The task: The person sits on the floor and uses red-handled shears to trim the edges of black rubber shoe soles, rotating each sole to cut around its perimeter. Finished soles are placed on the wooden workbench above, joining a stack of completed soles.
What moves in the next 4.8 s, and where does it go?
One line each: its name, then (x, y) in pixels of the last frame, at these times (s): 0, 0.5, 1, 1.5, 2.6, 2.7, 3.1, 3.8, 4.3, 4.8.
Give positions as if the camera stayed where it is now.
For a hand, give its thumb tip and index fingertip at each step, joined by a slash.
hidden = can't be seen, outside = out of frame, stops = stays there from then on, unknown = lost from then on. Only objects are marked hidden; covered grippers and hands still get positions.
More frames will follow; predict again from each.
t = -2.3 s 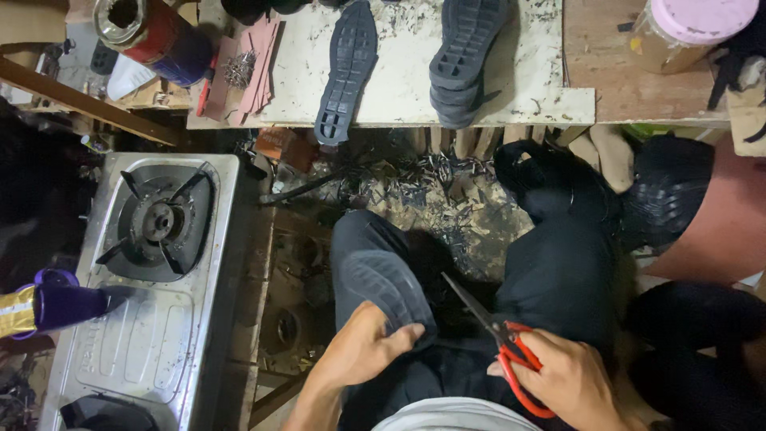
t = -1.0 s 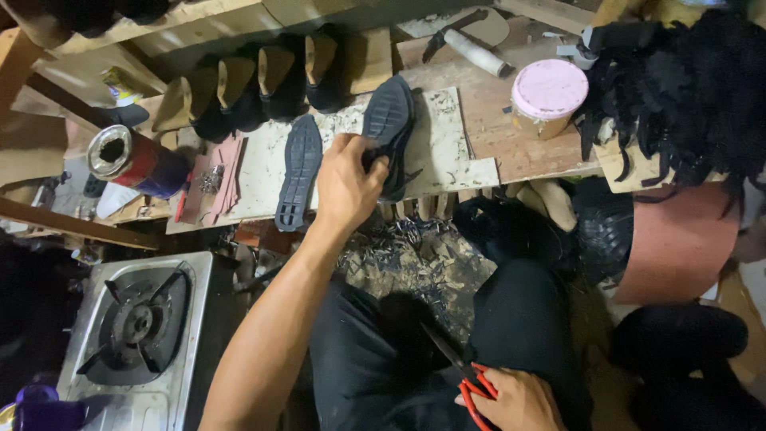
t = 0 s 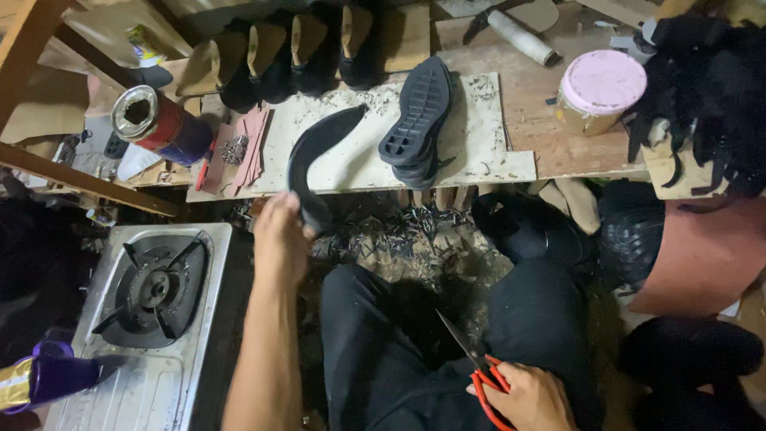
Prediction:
red-handled shears: (481, 368) (509, 356) (478, 386) (469, 376) (444, 389) (445, 389) (442, 387) (454, 394) (461, 391) (474, 413)
black rubber shoe sole: (306, 158) (413, 337) (385, 342) (394, 352) (397, 365) (399, 363) (398, 367) (393, 372) (392, 378) (385, 403)
left hand: (293, 193)/(302, 182) (422, 355)/(405, 316) (408, 376)/(406, 347) (367, 341)/(368, 320) (378, 361)/(386, 339) (378, 361)/(386, 341) (374, 362)/(386, 347) (381, 370)/(386, 373) (381, 376)/(383, 377) (375, 407)/(378, 399)
right hand: (472, 386)/(497, 372) (486, 388)/(490, 360) (456, 407)/(467, 382) (458, 411)/(469, 377) outside/(448, 379) outside/(448, 378) outside/(446, 373) outside/(458, 392) outside/(467, 386) outside/(484, 407)

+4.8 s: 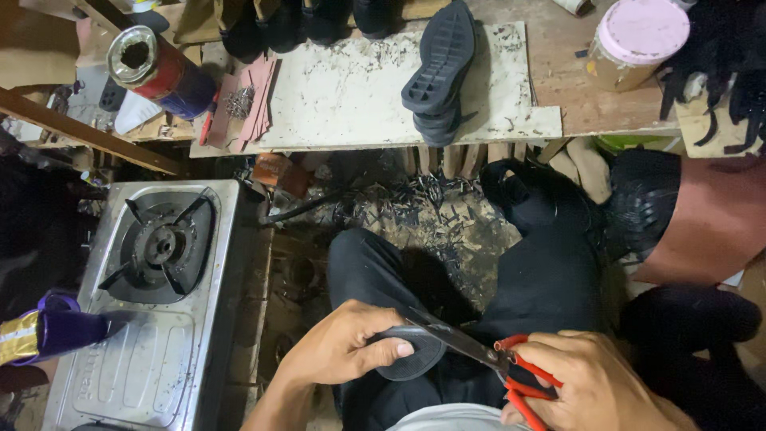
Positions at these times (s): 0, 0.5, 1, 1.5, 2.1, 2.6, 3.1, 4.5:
red-handled shears: (499, 362) (513, 377) (503, 285) (479, 311) (483, 342) (485, 351) (486, 356) (481, 358)
black rubber shoe sole: (410, 351) (410, 362) (447, 313) (418, 283) (385, 282) (379, 293) (387, 302) (397, 309)
left hand: (408, 349)/(408, 343) (408, 367)/(400, 358) (446, 395)/(462, 386) (419, 304)/(427, 276) (385, 293)/(376, 269) (382, 306)/(371, 282) (395, 317)/(389, 291) (406, 330)/(404, 301)
right hand: (515, 410)/(509, 356) (536, 426)/(550, 396) (484, 319)/(491, 324) (458, 341)/(482, 338) (480, 380)/(490, 327) (480, 391)/(488, 346) (485, 396)/(484, 350) (480, 390)/(482, 354)

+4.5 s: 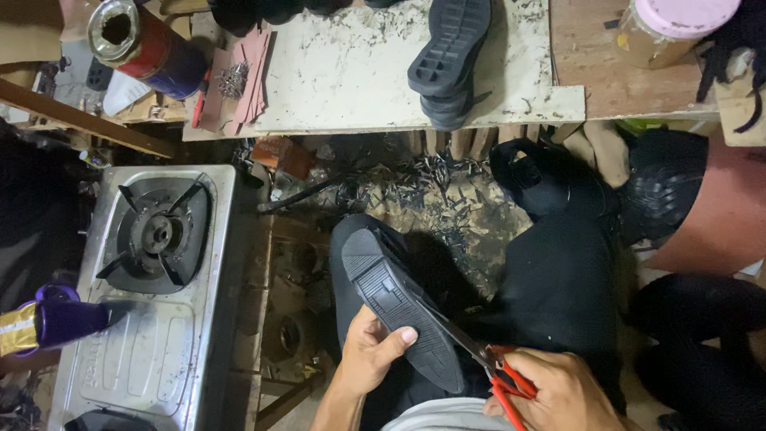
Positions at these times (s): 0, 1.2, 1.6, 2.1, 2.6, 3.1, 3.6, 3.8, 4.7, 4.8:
red-handled shears: (490, 363) (477, 372) (475, 349) (465, 348) (513, 375) (512, 378) (536, 348) (507, 348) (498, 367) (493, 376)
black rubber shoe sole: (401, 311) (412, 327) (400, 309) (414, 333) (406, 349) (412, 357) (331, 223) (351, 268) (388, 291) (377, 286)
left hand: (411, 334)/(409, 302) (407, 320)/(401, 293) (374, 296)/(383, 278) (400, 332)/(410, 306) (402, 362)/(419, 324) (411, 372)/(418, 335) (279, 276)/(248, 256) (395, 326)/(391, 281) (381, 304)/(383, 279) (386, 308)/(385, 287)
right hand: (488, 397)/(490, 358) (466, 404)/(486, 393) (465, 382)/(483, 360) (455, 402)/(472, 334) (519, 422)/(536, 384) (531, 428)/(538, 389) (528, 387)/(543, 346) (505, 386)/(518, 358) (498, 407)/(506, 377) (498, 409)/(505, 386)

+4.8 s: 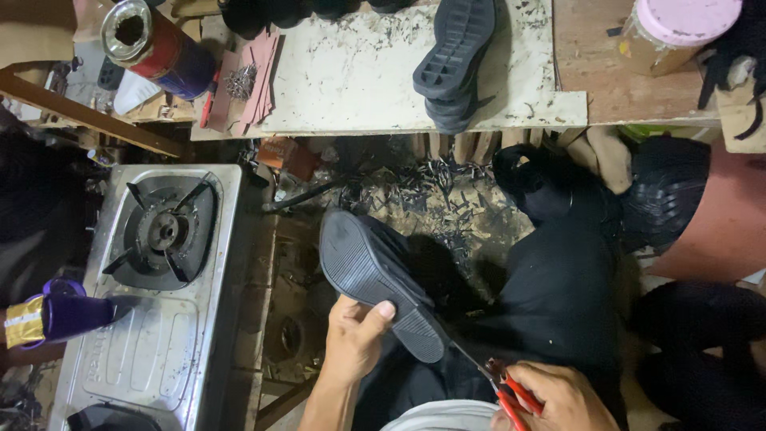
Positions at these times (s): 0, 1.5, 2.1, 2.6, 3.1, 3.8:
red-handled shears: (493, 376) (492, 410) (483, 390) (488, 357) (515, 337) (535, 331)
black rubber shoe sole: (379, 285) (410, 322) (418, 328) (415, 317) (383, 230) (484, 26)
left hand: (388, 306)/(387, 286) (418, 327)/(413, 295) (429, 333)/(426, 299) (422, 329)/(420, 294) (419, 282)/(421, 241) (481, 36)/(464, 32)
right hand: (498, 409)/(504, 387) (474, 411)/(477, 399) (471, 394)/(467, 375) (484, 406)/(485, 359) (497, 360)/(502, 358) (514, 351)/(516, 343)

